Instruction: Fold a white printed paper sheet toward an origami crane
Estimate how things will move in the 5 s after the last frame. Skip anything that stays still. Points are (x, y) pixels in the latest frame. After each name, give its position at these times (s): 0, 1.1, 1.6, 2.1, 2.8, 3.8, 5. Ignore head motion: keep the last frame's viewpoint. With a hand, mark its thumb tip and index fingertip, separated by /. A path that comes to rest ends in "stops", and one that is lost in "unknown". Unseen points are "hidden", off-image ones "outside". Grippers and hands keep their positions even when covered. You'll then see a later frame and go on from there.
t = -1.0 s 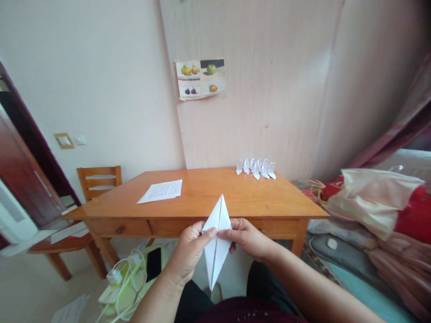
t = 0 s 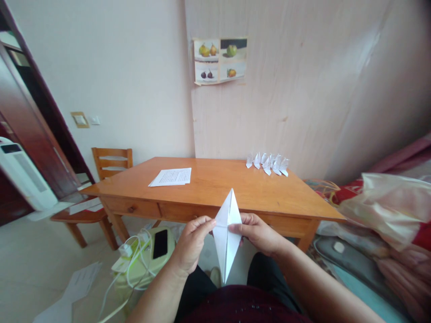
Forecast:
white printed origami paper: (228, 231) (227, 235) (225, 247) (225, 247) (229, 222) (228, 224) (230, 228)
left hand: (216, 221)/(215, 232) (221, 225)/(221, 227) (219, 213)/(220, 215) (223, 211)/(221, 218) (228, 219)/(225, 217) (232, 223)/(232, 216) (234, 226)/(235, 216)
right hand: (231, 229)/(228, 233) (226, 235)/(220, 235) (223, 246)/(218, 245) (223, 248)/(218, 247) (229, 219)/(225, 222) (230, 218)/(227, 218) (255, 191)/(246, 198)

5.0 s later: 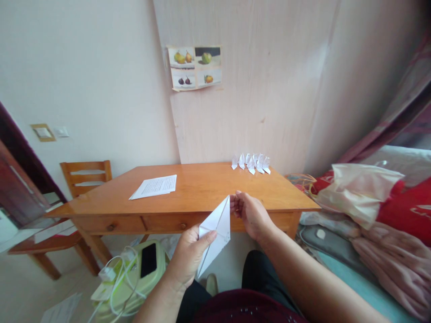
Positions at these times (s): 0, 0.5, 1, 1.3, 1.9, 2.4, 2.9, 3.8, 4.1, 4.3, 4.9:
white printed origami paper: (215, 233) (206, 226) (208, 230) (208, 231) (212, 215) (206, 218) (207, 219) (212, 233) (203, 220) (200, 219) (212, 217)
left hand: (218, 231)/(220, 220) (210, 224)/(213, 217) (206, 223)/(213, 222) (201, 221)/(210, 221) (211, 230)/(210, 215) (206, 223)/(210, 216) (206, 224)/(211, 215) (211, 229)/(214, 220) (197, 220)/(196, 211) (193, 220)/(191, 214) (185, 219)/(193, 216)
right hand: (237, 193)/(229, 201) (216, 225)/(218, 236) (216, 225)/(221, 236) (217, 223)/(222, 235) (219, 217)/(222, 226) (220, 218)/(218, 228) (218, 219)/(219, 226) (219, 224)/(224, 231) (227, 215)/(225, 222) (224, 222)/(219, 228) (222, 219)/(221, 223)

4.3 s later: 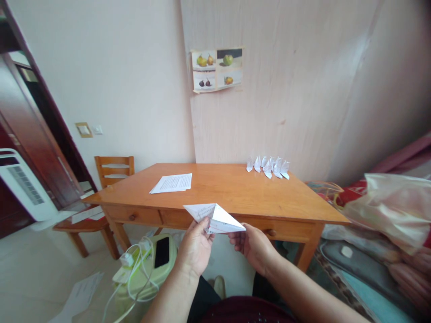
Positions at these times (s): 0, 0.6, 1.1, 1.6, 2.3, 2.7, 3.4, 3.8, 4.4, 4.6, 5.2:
white printed origami paper: (215, 219) (228, 218) (227, 233) (220, 227) (222, 227) (221, 226) (220, 226) (227, 233) (227, 212) (223, 209) (223, 219)
left hand: (209, 219)/(207, 213) (201, 216)/(209, 215) (227, 232)/(227, 220) (220, 225)/(216, 211) (220, 224)/(216, 210) (212, 218)/(214, 212) (211, 217)/(216, 214) (219, 224)/(224, 220) (200, 216)/(195, 218) (207, 220)/(206, 224) (218, 229)/(213, 212)
right hand: (240, 225)/(233, 230) (238, 222)/(237, 225) (236, 230)/(233, 231) (231, 227)/(229, 214) (236, 221)/(231, 221) (237, 219)/(235, 225) (237, 225)/(236, 227) (239, 217)/(241, 221) (250, 208)/(251, 213) (247, 210)/(248, 213) (241, 216)/(242, 223)

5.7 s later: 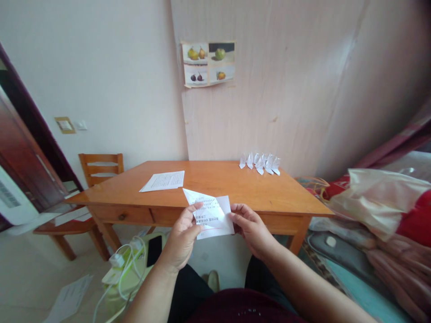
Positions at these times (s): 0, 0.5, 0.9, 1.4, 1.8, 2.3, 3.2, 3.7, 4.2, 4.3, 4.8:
left hand: (205, 227)/(202, 205) (201, 223)/(198, 202) (208, 234)/(204, 203) (212, 239)/(206, 206) (213, 238)/(205, 205) (210, 236)/(204, 206) (213, 228)/(204, 203) (213, 230)/(206, 202) (209, 225)/(203, 205) (208, 225)/(206, 212) (205, 221)/(202, 215)
right hand: (231, 214)/(231, 211) (226, 227)/(225, 231) (226, 227)/(227, 233) (226, 226)/(224, 232) (225, 225)/(224, 234) (225, 224)/(224, 227) (228, 219)/(230, 199) (229, 220)/(228, 202) (226, 224)/(226, 203) (226, 223)/(226, 203) (234, 216)/(231, 201)

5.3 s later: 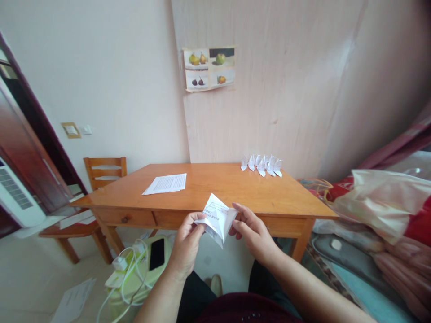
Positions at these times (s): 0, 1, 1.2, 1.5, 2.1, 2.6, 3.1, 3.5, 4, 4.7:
white printed origami paper: (218, 220) (222, 228) (224, 229) (230, 230) (233, 231) (233, 231) (237, 232) (236, 229) (234, 234) (239, 240)
left hand: (206, 224)/(204, 218) (213, 230)/(215, 222) (215, 228)/(218, 220) (221, 228)/(225, 220) (225, 227)/(227, 216) (214, 217)/(222, 214) (224, 229)/(227, 222) (223, 229)/(225, 225) (217, 223)/(225, 226) (222, 230)/(229, 231)
right hand: (234, 222)/(231, 207) (234, 228)/(224, 218) (236, 228)/(226, 218) (241, 229)/(231, 220) (240, 221)/(237, 228) (239, 221)/(236, 226) (239, 219)/(236, 228) (237, 223)/(236, 225) (231, 220)/(228, 222) (232, 218)/(234, 225)

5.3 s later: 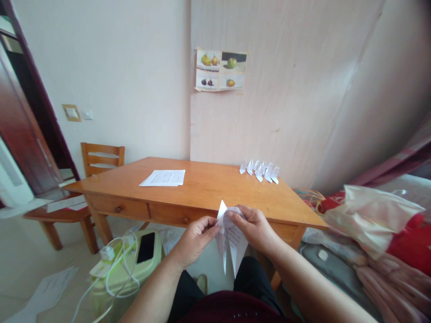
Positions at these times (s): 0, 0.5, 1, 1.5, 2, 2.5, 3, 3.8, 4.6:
white printed origami paper: (231, 234) (230, 206) (234, 193) (232, 188) (233, 187) (235, 188) stops
left hand: (220, 228)/(223, 227) (222, 201)/(222, 203) (228, 187)/(228, 187) (232, 180)/(231, 181) (232, 178)/(230, 184) (234, 178)/(231, 184) (232, 178)/(231, 180) (233, 177)/(235, 181) (234, 178)/(236, 183)
right hand: (229, 214)/(229, 223) (238, 203)/(236, 204) (244, 191)/(243, 194) (238, 186)/(239, 188) (235, 176)/(234, 179) (235, 177)/(237, 181) stops

